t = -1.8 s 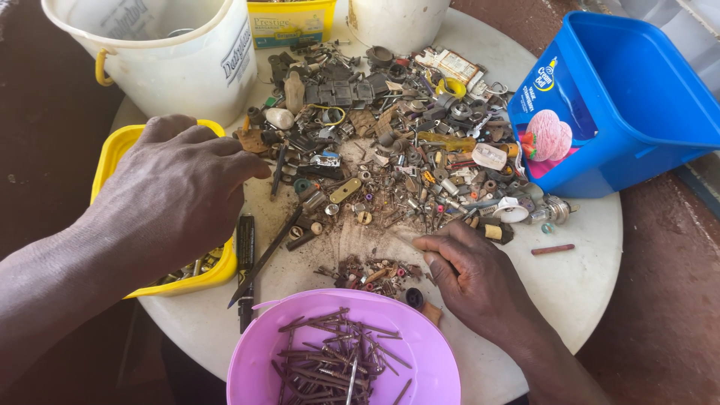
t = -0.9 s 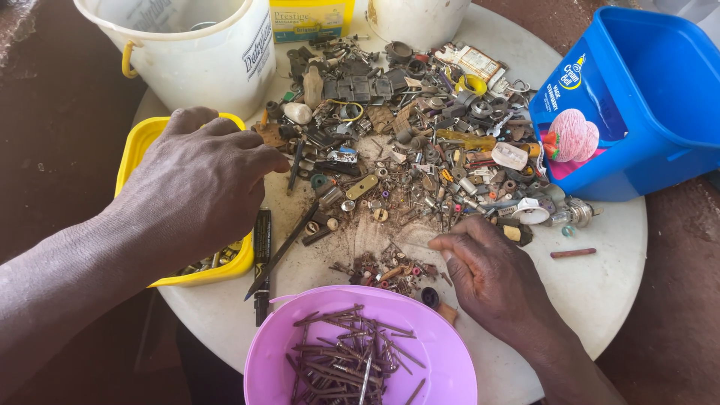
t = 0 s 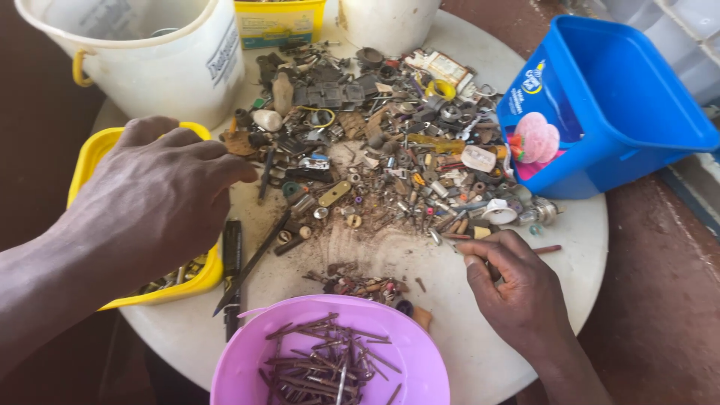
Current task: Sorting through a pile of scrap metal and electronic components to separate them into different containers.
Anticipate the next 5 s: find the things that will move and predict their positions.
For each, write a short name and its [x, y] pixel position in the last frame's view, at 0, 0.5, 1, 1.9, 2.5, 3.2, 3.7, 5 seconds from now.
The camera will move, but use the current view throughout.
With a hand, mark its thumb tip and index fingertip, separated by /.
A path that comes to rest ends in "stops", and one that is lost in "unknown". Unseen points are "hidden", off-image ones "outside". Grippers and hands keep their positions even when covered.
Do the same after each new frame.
thin flat metal pick: [451, 245] [445, 253] [421, 261] [411, 258] [416, 256] [408, 249] [331, 199] [348, 160]
small silver metal cylinder: [434, 236] [421, 242] [401, 266] [401, 266] [401, 266] [387, 255] [315, 216] [335, 198]
left hand: [226, 190]/[250, 180] [223, 187]/[245, 180] [223, 188]/[248, 182] [223, 189]/[247, 178] [219, 188]/[250, 181] [296, 223]/[275, 247] [304, 237]/[278, 242] [252, 199]/[273, 200]
right hand: [473, 262]/[460, 247] [473, 266]/[458, 255] [451, 275]/[438, 266] [441, 268]/[428, 258] [414, 263]/[406, 254] [397, 259]/[386, 244] [329, 216]/[320, 199] [343, 179]/[344, 201]

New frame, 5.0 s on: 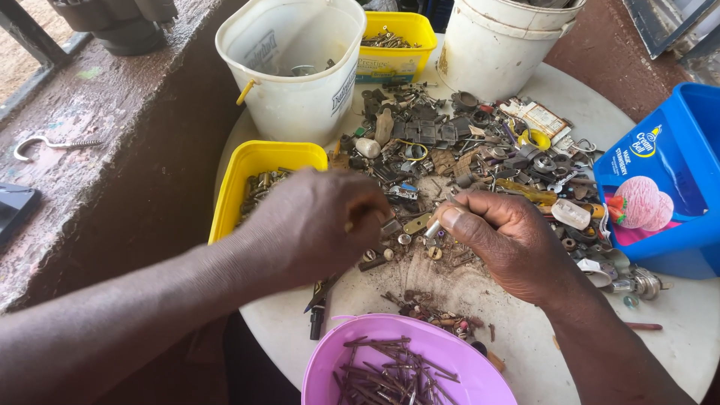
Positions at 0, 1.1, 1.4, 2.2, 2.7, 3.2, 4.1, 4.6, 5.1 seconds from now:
thin flat metal pick: [452, 197] [433, 245] [439, 257] outside [492, 194] [493, 238] hidden hidden [472, 251]
small silver metal cylinder: [433, 230] [426, 271] hidden hidden hidden hidden hidden hidden hidden
left hand: [367, 218]/[381, 222] [350, 208]/[329, 225] [360, 234]/[335, 244] [358, 240]/[335, 246] [361, 240]/[335, 246] [360, 240]/[334, 248] [356, 242]/[333, 247] [363, 243]/[336, 251] [366, 240]/[340, 252]
right hand: [445, 214]/[440, 234] [432, 255]/[421, 273] [427, 270]/[427, 281] outside [501, 204]/[484, 195] [499, 250]/[477, 239] [506, 216]/[500, 214] [575, 191]/[577, 182] [475, 254]/[455, 249]

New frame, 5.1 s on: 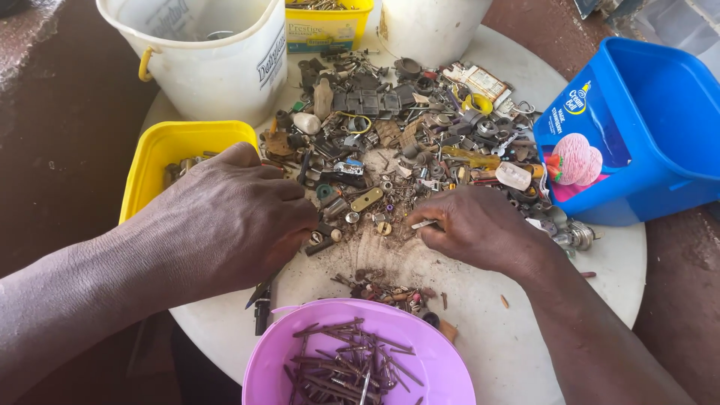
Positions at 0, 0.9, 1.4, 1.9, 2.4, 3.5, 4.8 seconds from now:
thin flat metal pick: [425, 224] [438, 214] [420, 232] [425, 217] [394, 235] [424, 211] [426, 207]
left hand: [309, 225]/[280, 242] [302, 229]/[277, 241] [307, 233]/[282, 244] [318, 233]/[289, 239] [375, 272]/[369, 252] [262, 181]/[234, 201] [372, 244]/[378, 237]
right hand: [428, 227]/[409, 224] [436, 224]/[421, 221] [429, 240]/[422, 236] [418, 228]/[419, 226] [373, 263]/[377, 263] [419, 219]/[416, 215] [393, 228]/[384, 234]

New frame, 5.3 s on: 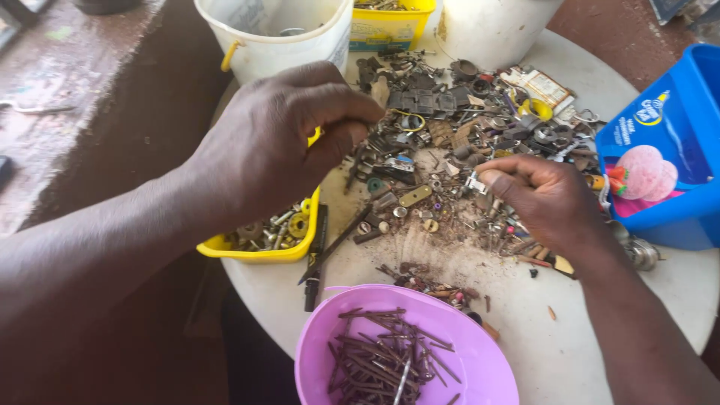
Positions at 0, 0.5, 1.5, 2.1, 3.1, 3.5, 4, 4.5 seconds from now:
thin flat metal pick: [481, 175] [474, 181] [472, 195] [482, 195] [476, 199] [475, 199] [511, 164] [488, 217]
left hand: [359, 126]/[378, 117] [241, 143]/[256, 151] [268, 189]/[253, 184] [269, 179]/[253, 177] [281, 185]/[275, 184] [370, 335]/[381, 336] [356, 255]/[356, 264] [355, 282]/[337, 287]
right hand: [485, 179]/[479, 173] [479, 186]/[474, 181] [459, 204]/[456, 208] [459, 202]/[455, 202] [457, 208]/[453, 212] [459, 205]/[456, 206] [505, 168]/[495, 163] [484, 225]/[470, 216]

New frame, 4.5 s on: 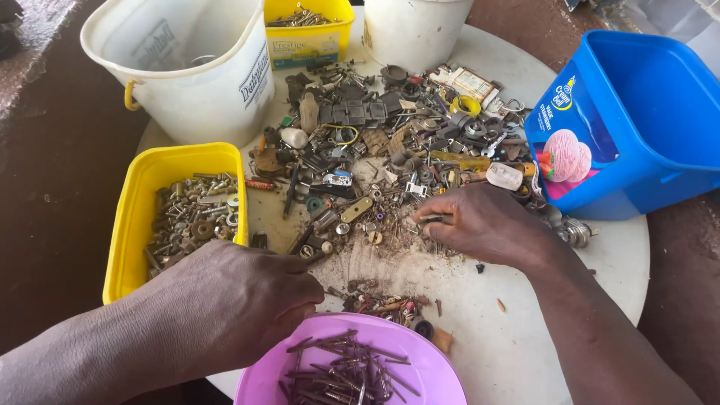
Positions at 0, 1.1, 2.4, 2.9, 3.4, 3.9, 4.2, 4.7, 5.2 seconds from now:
thin flat metal pick: [433, 218] [497, 128] [404, 240] [365, 251] [439, 171] [413, 202] [445, 215] [451, 205] [440, 220]
left hand: [303, 310]/[285, 318] [304, 294]/[282, 304] [349, 272]/[346, 257] [349, 259]/[318, 270] [338, 254]/[328, 255] [308, 220]/[311, 219] [174, 195]/[166, 206] [240, 200]/[223, 209] [260, 216]/[243, 228]
right hand: [430, 228]/[418, 219] [506, 140]/[495, 127] [375, 272]/[355, 253] [371, 258]/[357, 261] [453, 166]/[435, 192] [411, 208]/[403, 206] [428, 226]/[427, 226] [443, 213]/[437, 217] [437, 225]/[426, 221]

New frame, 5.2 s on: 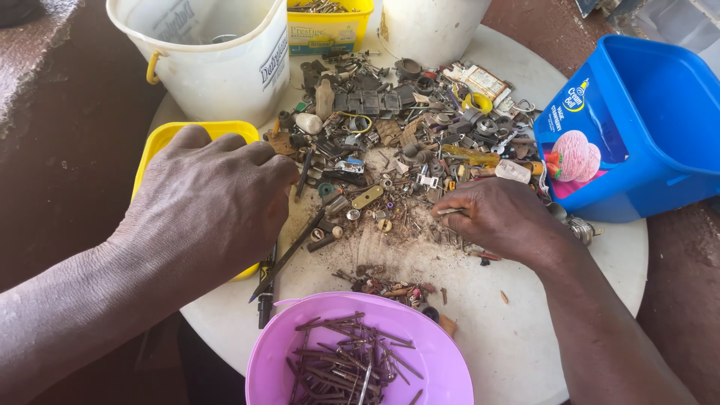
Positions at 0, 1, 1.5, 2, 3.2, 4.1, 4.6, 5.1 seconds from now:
thin flat metal pick: [449, 211] [417, 234] [454, 199] [435, 217] [449, 179] [467, 172] [481, 183] [451, 183]
left hand: [278, 193]/[261, 204] [372, 266]/[350, 261] [275, 188]/[269, 183] [239, 163]/[203, 188] [269, 184]/[237, 210] [281, 207]/[251, 213] stops
right hand: [446, 216]/[435, 212] [377, 259]/[369, 259] [436, 208]/[431, 204] [427, 223]/[426, 231] [441, 187]/[440, 193] [464, 177]/[452, 171] [474, 187]/[461, 194] [452, 194]/[453, 188]

